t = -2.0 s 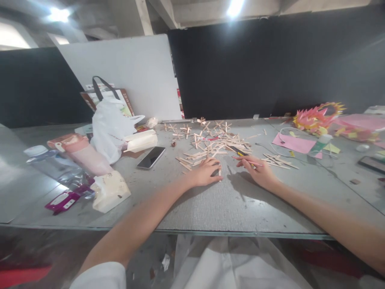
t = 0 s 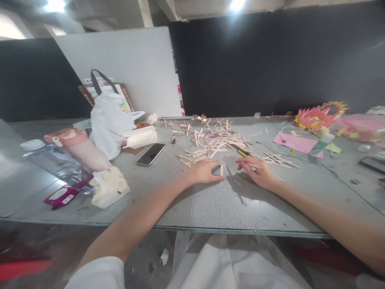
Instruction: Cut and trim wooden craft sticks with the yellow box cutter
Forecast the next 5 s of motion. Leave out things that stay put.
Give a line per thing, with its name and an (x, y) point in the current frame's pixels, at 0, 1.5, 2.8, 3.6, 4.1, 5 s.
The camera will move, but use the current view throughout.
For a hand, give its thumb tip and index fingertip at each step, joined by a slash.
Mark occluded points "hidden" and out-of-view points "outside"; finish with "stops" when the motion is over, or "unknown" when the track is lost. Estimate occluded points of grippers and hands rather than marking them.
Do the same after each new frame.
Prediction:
short wooden craft stick: (221, 170) (225, 173) (227, 175) stops
left hand: (208, 180)/(205, 166) (212, 183)/(209, 171) (214, 186)/(211, 171) stops
right hand: (226, 163)/(219, 164) (227, 160)/(220, 165) (221, 164)/(220, 173) (221, 163)/(221, 172) (221, 163)/(223, 173) (215, 168)/(218, 172)

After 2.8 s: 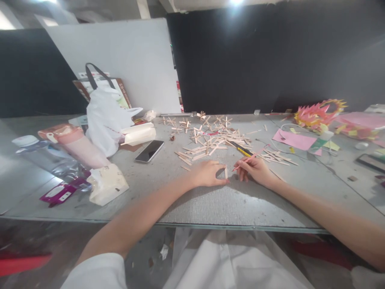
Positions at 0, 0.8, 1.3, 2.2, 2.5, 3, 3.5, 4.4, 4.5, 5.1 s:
right hand: (221, 162)/(219, 170) (220, 160)/(220, 169) (220, 160)/(222, 170) (214, 165)/(217, 169) (212, 169)/(217, 171) (212, 169)/(217, 169) (214, 166)/(217, 167) stops

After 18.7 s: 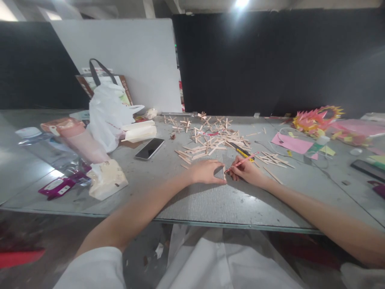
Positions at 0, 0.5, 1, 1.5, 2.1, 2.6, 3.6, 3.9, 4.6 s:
pink pencil: (241, 162) (242, 162) (241, 162) (241, 162) (241, 162) (242, 162) (241, 162) (244, 161) (246, 169)
short wooden craft stick: (224, 173) (225, 173) (224, 173) (224, 173) (225, 174) (225, 174) (225, 173) (224, 173) (228, 166)
left hand: (212, 184)/(209, 168) (211, 184)/(209, 168) (211, 184)/(209, 168) (211, 184)/(209, 168) (211, 185)/(208, 169) (211, 184)/(209, 168) (211, 184)/(208, 168) (210, 185)/(207, 168) (211, 178)/(213, 157)
right hand: (212, 167)/(216, 170) (212, 167)/(217, 170) (212, 167)/(217, 170) (212, 167)/(217, 171) (212, 168)/(218, 170) (213, 167)/(217, 170) (213, 166)/(217, 169) (215, 164)/(219, 167) (219, 165)/(217, 161)

